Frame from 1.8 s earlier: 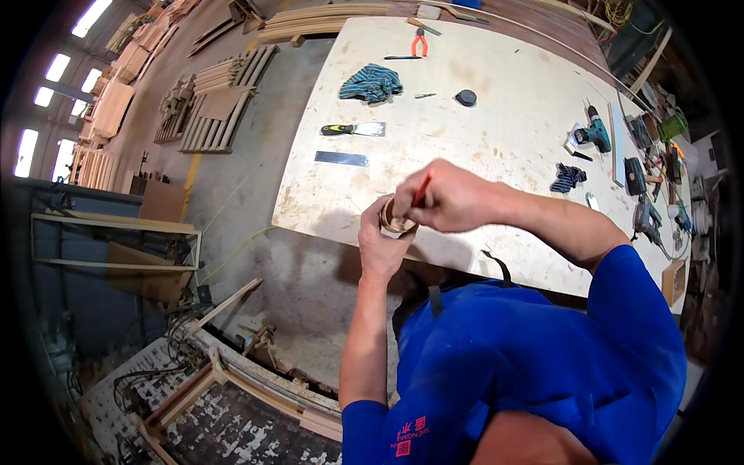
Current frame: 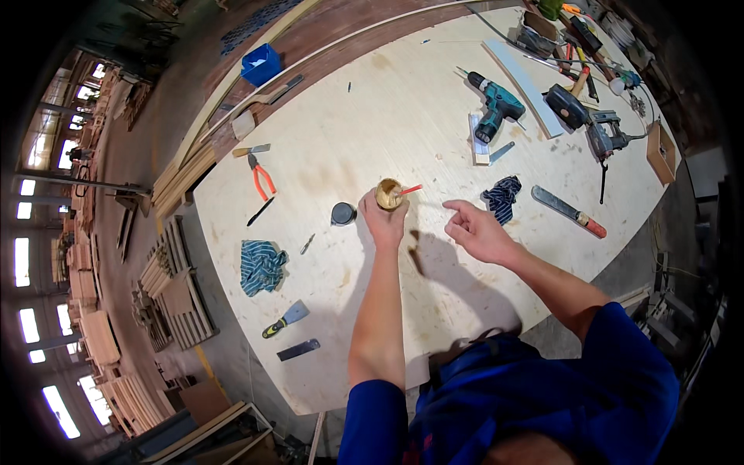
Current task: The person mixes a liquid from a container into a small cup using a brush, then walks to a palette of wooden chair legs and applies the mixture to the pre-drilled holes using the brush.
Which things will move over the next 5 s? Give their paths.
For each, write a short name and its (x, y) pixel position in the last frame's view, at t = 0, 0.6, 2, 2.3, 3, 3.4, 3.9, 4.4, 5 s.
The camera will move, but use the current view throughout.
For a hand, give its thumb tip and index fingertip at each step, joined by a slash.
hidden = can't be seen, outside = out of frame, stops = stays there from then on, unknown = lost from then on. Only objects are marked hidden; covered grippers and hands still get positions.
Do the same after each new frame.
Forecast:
red-handled brush: (408, 191) (406, 206) hidden hidden hidden hidden hidden hidden hidden
left hand: (404, 203)/(386, 188) (307, 347)/(325, 316) (243, 404)/(245, 402) (223, 406)/(226, 404) (189, 412)/(189, 411) (173, 401)/(172, 400) (155, 391)/(155, 389) (143, 386)/(144, 385) (133, 375)/(134, 375)
right hand: (448, 228)/(446, 207) (368, 294)/(364, 282) (381, 341)/(385, 320) (312, 373)/(312, 366) (200, 358)/(203, 358) (183, 339)/(184, 340) (156, 342)/(156, 344) (147, 354)/(149, 355) (136, 341)/(137, 341)

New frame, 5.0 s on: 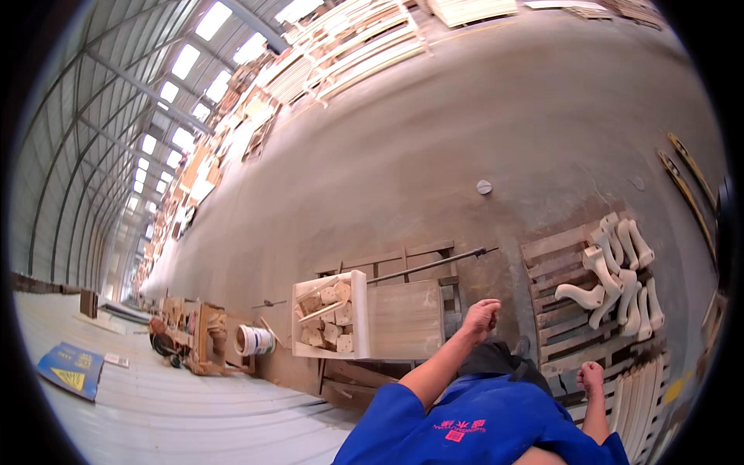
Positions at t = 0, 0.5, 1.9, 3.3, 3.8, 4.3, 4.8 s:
curved wooden chair leg: (580, 295) (580, 295) (592, 275) (562, 288) stops
curved wooden chair leg: (602, 272) (602, 272) (590, 296) (596, 283) (595, 275) (597, 273) (592, 290)
curved wooden chair leg: hidden hidden (607, 297) (594, 278) (590, 254) (587, 277) (588, 285)
curved wooden chair leg: hidden hidden (596, 247) (596, 247) (596, 238) (600, 278) (593, 302)
left hand: (499, 303)/(499, 301) (534, 261)/(533, 263) (583, 275)/(595, 274) (566, 279)/(569, 291) stops
right hand: (584, 365)/(582, 367) (577, 381)/(577, 381) (571, 297)/(568, 301) (585, 307)/(591, 303) (597, 276)/(599, 268) (580, 301)/(585, 304) (578, 301)/(573, 310)

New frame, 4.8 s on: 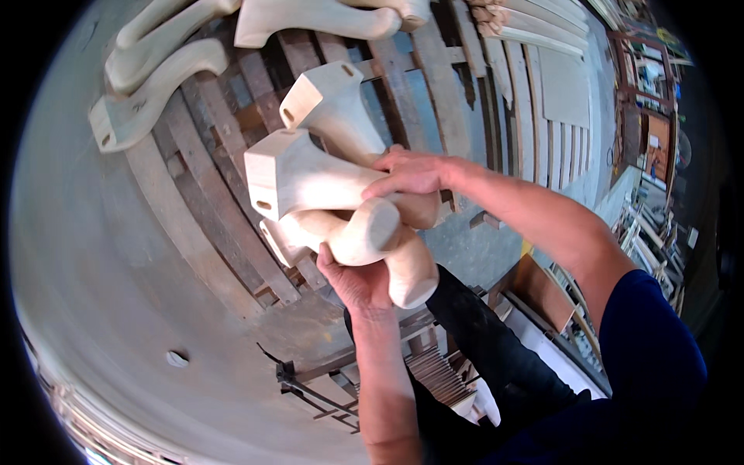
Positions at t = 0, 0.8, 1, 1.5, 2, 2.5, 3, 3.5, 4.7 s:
curved wooden chair leg: (331, 236) (403, 302) (382, 287) (397, 306) (363, 305) (387, 296) (395, 296) (379, 301) (460, 241)
curved wooden chair leg: (407, 265) (438, 367) (418, 335) (424, 363) (389, 295) (403, 283) (406, 286) (388, 290) (452, 286)
curved wooden chair leg: (320, 180) (458, 261) (447, 252) (450, 279) (454, 274) (411, 259) (407, 258) (389, 255) (458, 269)
curved wooden chair leg: (343, 120) (399, 231) (410, 253) (430, 296) (391, 263) (392, 295) (386, 294) (368, 293) (426, 288)
left hand: (318, 246)/(340, 210) (410, 316)/(407, 293) (386, 307)/(388, 286) (411, 331)/(396, 308) (381, 322)/(362, 301) (391, 316)/(391, 285) (402, 310)/(400, 283) (391, 330)/(378, 306) (459, 285)/(443, 269)
right hand: (366, 200)/(367, 182) (450, 287)/(421, 298) (442, 281)/(411, 284) (447, 321)/(422, 305) (434, 280)/(416, 274) (389, 260)/(371, 265) (392, 268)/(370, 258) (385, 265)/(363, 253) (458, 274)/(448, 260)

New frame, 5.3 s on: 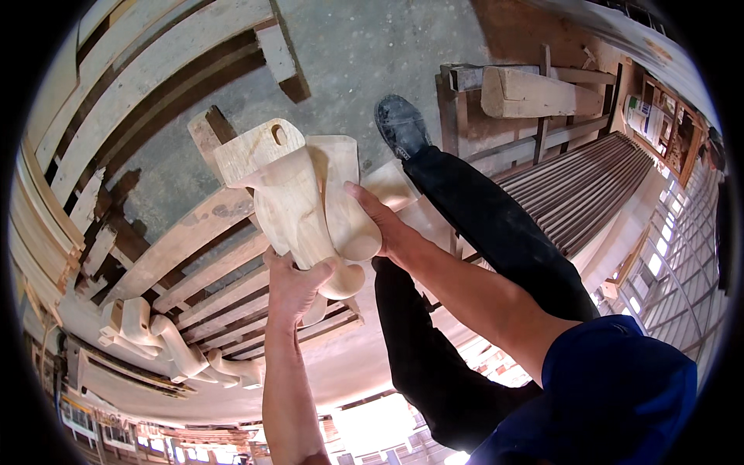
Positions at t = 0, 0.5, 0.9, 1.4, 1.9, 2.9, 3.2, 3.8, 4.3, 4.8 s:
curved wooden chair leg: (293, 209) (293, 259) (209, 318) (126, 86) (129, 83) (147, 96) hidden hidden hidden hidden
curved wooden chair leg: (314, 308) (353, 363) (381, 434) (229, 363) (161, 327) (199, 360) hidden hidden hidden hidden
curved wooden chair leg: (345, 195) (340, 193) (262, 151) (254, 57) (268, 79) (288, 83) outside hidden hidden hidden
curved wooden chair leg: (389, 186) (373, 179) hidden hidden hidden hidden hidden hidden hidden hidden
left hand: (329, 264)/(308, 242) (358, 319)/(306, 290) (380, 388)/(288, 331) (206, 212)/(144, 158) (140, 157)/(164, 150) (160, 141)/(210, 164) unknown
right hand: (350, 185)/(326, 192) (346, 216)/(334, 206) (295, 190)/(268, 221) (256, 42)/(203, 102) (256, 85)/(207, 136) (287, 106)/(254, 144) unknown

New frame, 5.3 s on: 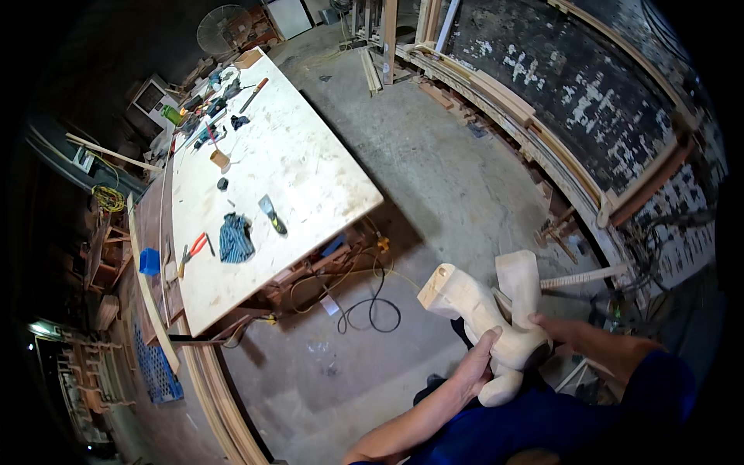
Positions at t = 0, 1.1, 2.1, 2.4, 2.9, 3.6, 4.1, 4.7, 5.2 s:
curved wooden chair leg: (479, 314) (279, 83) (275, 156) (248, 170) (246, 189) (240, 182) (240, 182) (240, 182) (242, 192)
curved wooden chair leg: (500, 387) (317, 87) (265, 149) (251, 157) (253, 162) (253, 162) (253, 162) (253, 162) (257, 169)
curved wooden chair leg: (521, 288) (309, 57) (285, 142) (270, 144) (263, 154) (261, 152) (261, 150) (252, 136) (246, 135)
curved wooden chair leg: hidden (288, 70) (261, 131) (255, 141) (264, 114) (259, 119) (265, 125) (256, 124) (242, 120)
left hand: (496, 329)/(509, 334) (302, 79)/(324, 79) (291, 142)/(294, 158) (266, 156)/(270, 169) (263, 184)/(267, 194) (285, 140)/(283, 151) (286, 136)/(283, 151) (276, 127)/(274, 143) (264, 173)/(264, 188)
right hand: (527, 318)/(514, 337) (329, 59)/(341, 75) (299, 129)/(294, 140) (280, 131)/(279, 138) (274, 118)/(280, 127) (267, 121)/(274, 131) (269, 129)/(279, 139) (262, 125)/(268, 124) (269, 173)/(283, 183)

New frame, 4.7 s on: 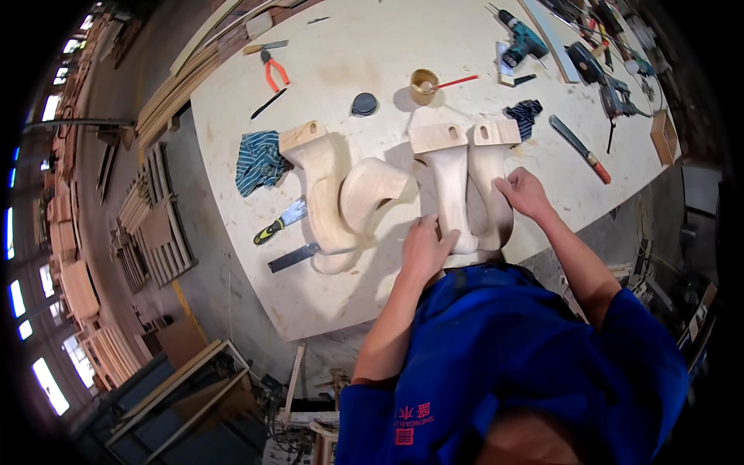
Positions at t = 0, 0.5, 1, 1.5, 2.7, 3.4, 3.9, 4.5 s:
red-handled brush: (451, 83) (451, 83) (451, 83) (451, 83) (454, 80) (458, 65) (462, 60) (453, 73)
curved wooden chair leg: (320, 186) (315, 181) (325, 203) (331, 214) (329, 206) stops
curved wooden chair leg: (363, 203) (362, 200) (376, 199) (375, 194) (373, 173) (383, 200) stops
left hand: (450, 231)/(426, 217) (338, 224)/(327, 212) (346, 252)/(329, 237) (360, 257)/(339, 243) (412, 167)/(395, 148) (379, 189)/(367, 179) (364, 215)/(350, 207) (346, 216)/(310, 209)
right hand: (493, 181)/(503, 185) (349, 222)/(356, 223) (374, 205)/(388, 194) (376, 214)/(402, 182) (446, 87)/(447, 88) (445, 73)/(446, 82) (453, 63)/(458, 75) (469, 66)/(466, 73)

